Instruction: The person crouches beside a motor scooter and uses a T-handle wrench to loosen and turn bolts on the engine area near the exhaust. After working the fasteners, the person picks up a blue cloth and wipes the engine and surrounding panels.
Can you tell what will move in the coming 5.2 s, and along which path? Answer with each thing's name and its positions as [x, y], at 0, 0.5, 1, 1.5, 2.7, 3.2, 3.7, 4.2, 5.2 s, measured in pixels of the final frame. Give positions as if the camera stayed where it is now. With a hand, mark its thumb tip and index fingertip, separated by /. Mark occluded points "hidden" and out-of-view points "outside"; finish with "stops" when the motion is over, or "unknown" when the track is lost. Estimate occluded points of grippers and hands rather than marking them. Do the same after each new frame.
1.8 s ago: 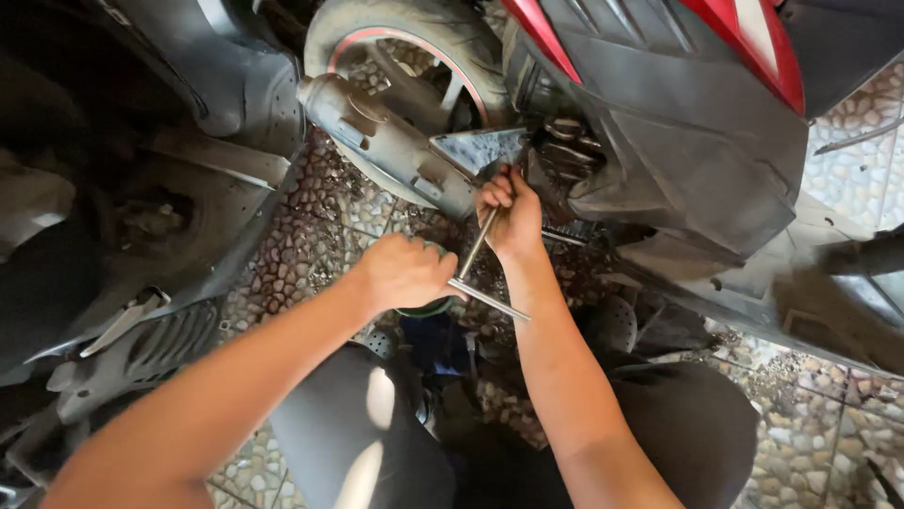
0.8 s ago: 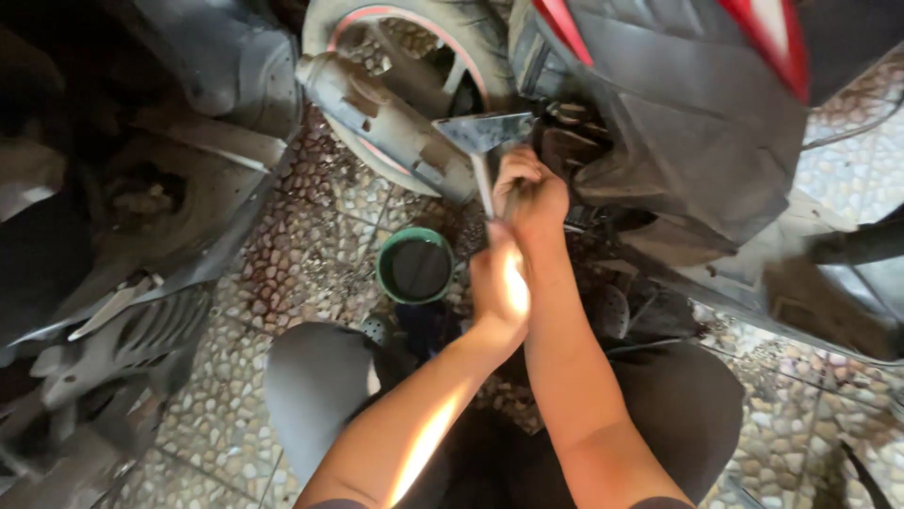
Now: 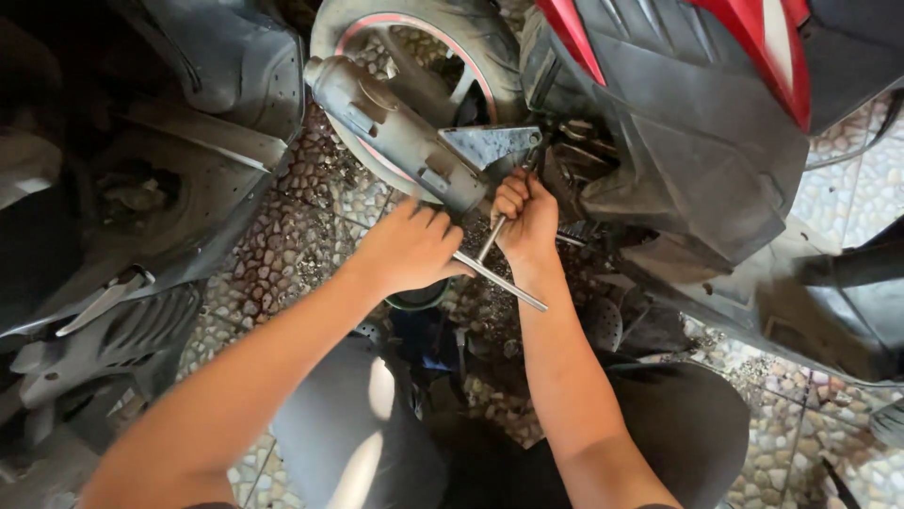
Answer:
left hand: [465, 270]/[435, 237] [472, 283]/[432, 255] [469, 289]/[430, 263] [490, 268]/[466, 275] [484, 301]/[456, 263] [494, 274]/[457, 272] [503, 306]/[462, 277] [504, 270]/[445, 261] [494, 289]/[466, 269]

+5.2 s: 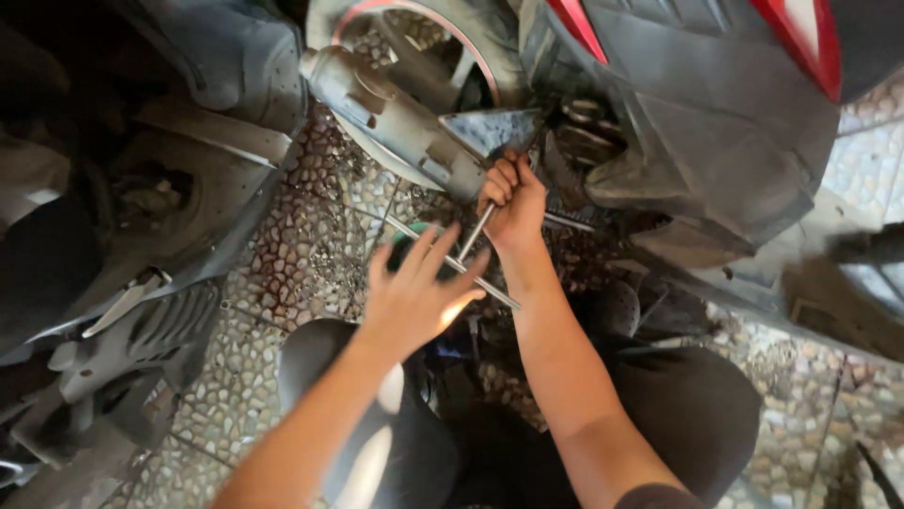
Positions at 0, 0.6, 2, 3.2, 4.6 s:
left hand: [480, 279]/[451, 258] [500, 268]/[496, 307] [507, 279]/[471, 263] [469, 249]/[473, 251] [486, 303]/[473, 234]
right hand: [524, 154]/[517, 160] [522, 140]/[519, 143] [529, 140]/[520, 141] [516, 154]/[513, 153] [522, 149]/[516, 138]

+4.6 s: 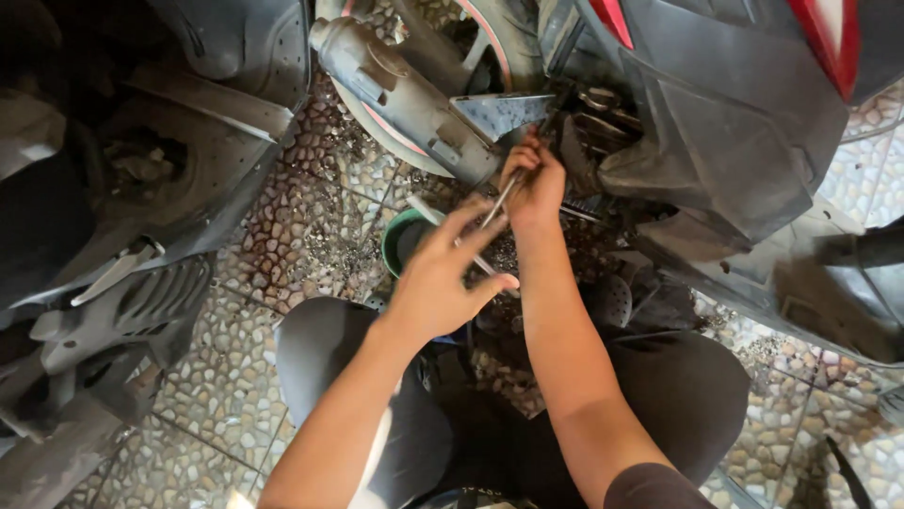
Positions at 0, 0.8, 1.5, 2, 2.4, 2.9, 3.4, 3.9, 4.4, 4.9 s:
steel T-handle socket wrench: [499, 204] [502, 211] [470, 248] [456, 277] [449, 268] [475, 267] [521, 259] [578, 299] [557, 370] [526, 410]
small metal bolt: hidden hidden hidden hidden hidden [436, 151] [499, 157] [557, 230] [600, 324] [545, 324]
left hand: [516, 285]/[500, 218] [449, 234]/[441, 252] [569, 88]/[546, 87] [560, 97]/[561, 83] [557, 86]/[556, 77] [450, 152]/[454, 144] [514, 163]/[524, 150] [585, 241]/[586, 224] [597, 339]/[595, 314] [547, 335]/[545, 327]
right hand: [540, 140]/[535, 128] [546, 138]/[539, 127] [496, 172]/[482, 169] [461, 205]/[454, 202] [458, 207]/[458, 202] [481, 222]/[474, 218] [532, 261]/[529, 245] [576, 311]/[577, 291] [556, 360]/[546, 347] [528, 380]/[529, 355]

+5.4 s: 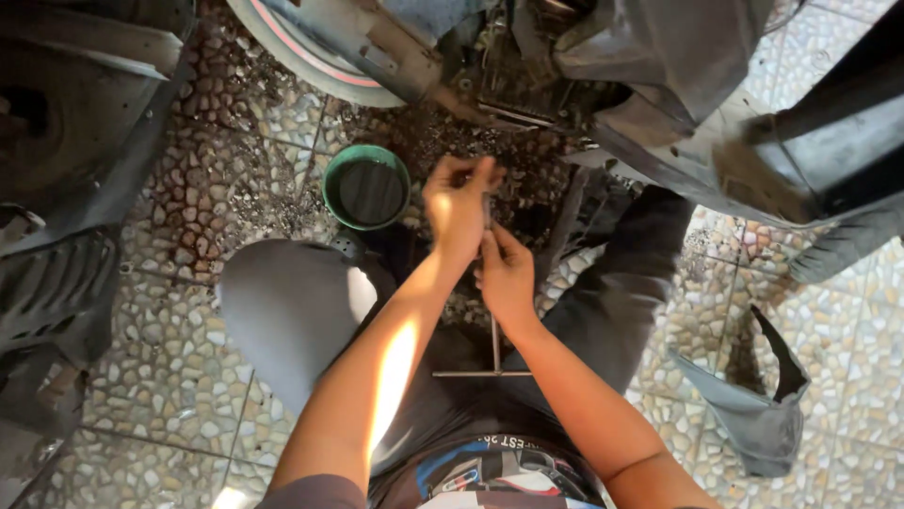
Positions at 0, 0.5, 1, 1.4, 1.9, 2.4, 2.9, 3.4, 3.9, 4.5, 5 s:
steel T-handle socket wrench: [493, 290] [486, 231] [467, 215] [468, 211] [467, 208] [468, 208] [473, 191] [481, 188] [465, 199] [465, 198] [478, 202]
small metal bolt: [466, 175] [473, 130] [475, 128] [474, 124] [474, 124] [473, 123] hidden hidden hidden hidden hidden
left hand: [488, 162]/[482, 168] [494, 120]/[485, 124] [488, 126]/[487, 120] [488, 124]/[487, 113] [488, 118]/[487, 115] [487, 120]/[488, 113] [479, 118]/[476, 118] [465, 216]/[464, 252] [443, 266]/[451, 244] [449, 240]/[419, 223] [448, 251]/[423, 221]
right hand: [486, 234]/[476, 223] [470, 264]/[496, 238] [438, 288]/[444, 279] [442, 283]/[452, 276] [440, 284]/[448, 275] [441, 285]/[450, 276] [449, 271]/[455, 265] [475, 252]/[479, 245] [500, 187]/[502, 170] [485, 129]/[482, 143] [485, 132]/[486, 139]

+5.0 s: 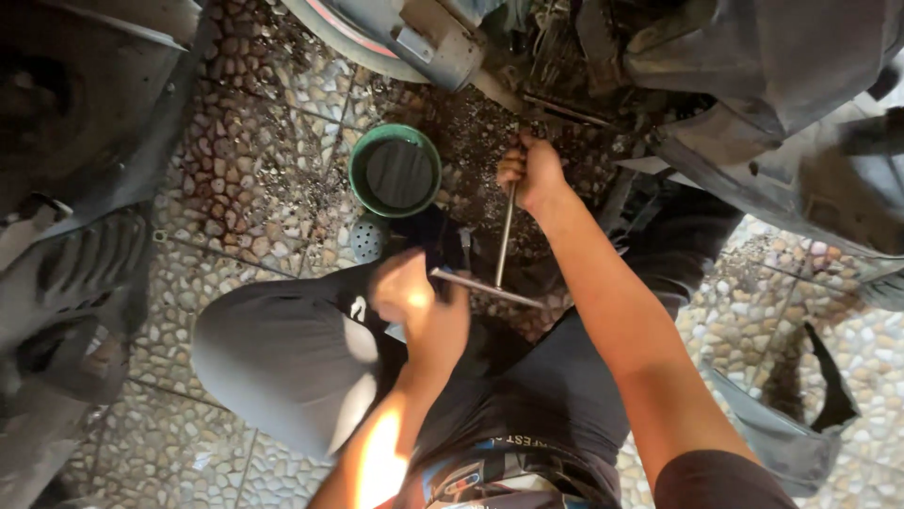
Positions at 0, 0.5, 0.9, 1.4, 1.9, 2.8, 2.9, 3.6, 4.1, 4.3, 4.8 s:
steel T-handle socket wrench: [507, 223] [506, 221] [503, 226] [516, 219] [503, 206] [489, 220] [511, 207] [528, 216] [502, 231] [511, 231] [521, 228]
left hand: [470, 286]/[445, 251] [525, 246]/[528, 253] [439, 297]/[479, 301] [504, 269]/[493, 261] [499, 277]/[475, 268] [478, 272]/[462, 260] [491, 279]/[480, 257] [528, 283]/[542, 256] [434, 305]/[426, 281] [468, 266]/[523, 270] [522, 272]/[514, 248]
right hand: [521, 135]/[521, 145] [524, 131]/[519, 143] [524, 123]/[521, 140] [521, 119]/[517, 129] [513, 109]/[506, 119] [531, 128]/[525, 147] [539, 126]/[532, 144] [532, 132]/[524, 136] [522, 140]/[527, 164] [534, 136]/[531, 162] [526, 142]/[531, 158]

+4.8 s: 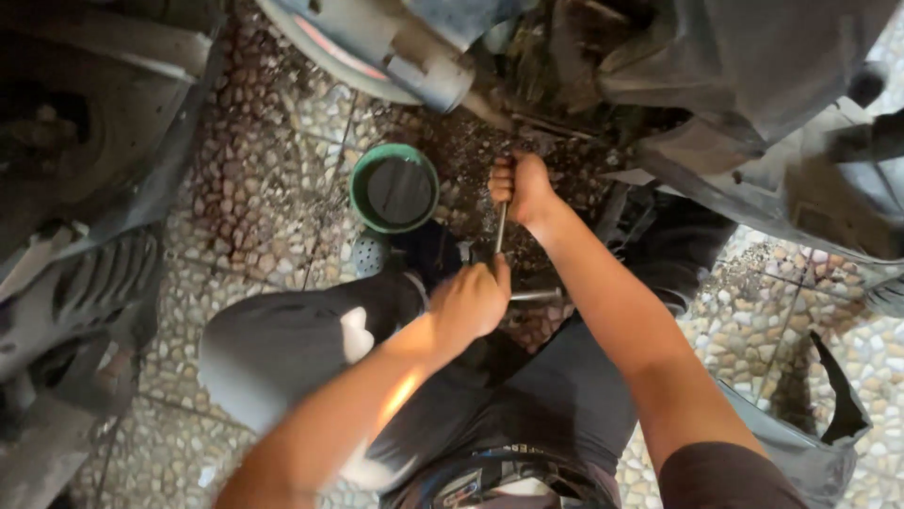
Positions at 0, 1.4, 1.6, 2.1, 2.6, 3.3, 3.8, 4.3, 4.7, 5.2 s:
steel T-handle socket wrench: [501, 230] [498, 213] [501, 208] [485, 269] [480, 248] [484, 246] [491, 242] [482, 237] stops
left hand: [499, 272]/[494, 249] [497, 257]/[506, 238] [519, 265]/[490, 271] [493, 348]/[476, 316] [436, 287]/[461, 300] [441, 287]/[476, 293] [461, 285]/[482, 292] [447, 274]/[466, 283] [454, 271]/[470, 281] [384, 256]/[399, 268]
right hand: [508, 149]/[512, 164] [503, 138]/[509, 152] [510, 136]/[507, 144] [499, 185]/[499, 195] [509, 158]/[500, 158] [508, 153]/[498, 152] [507, 147]/[496, 151] [515, 147]/[507, 154] [515, 138]/[514, 154] [514, 133]/[515, 149]

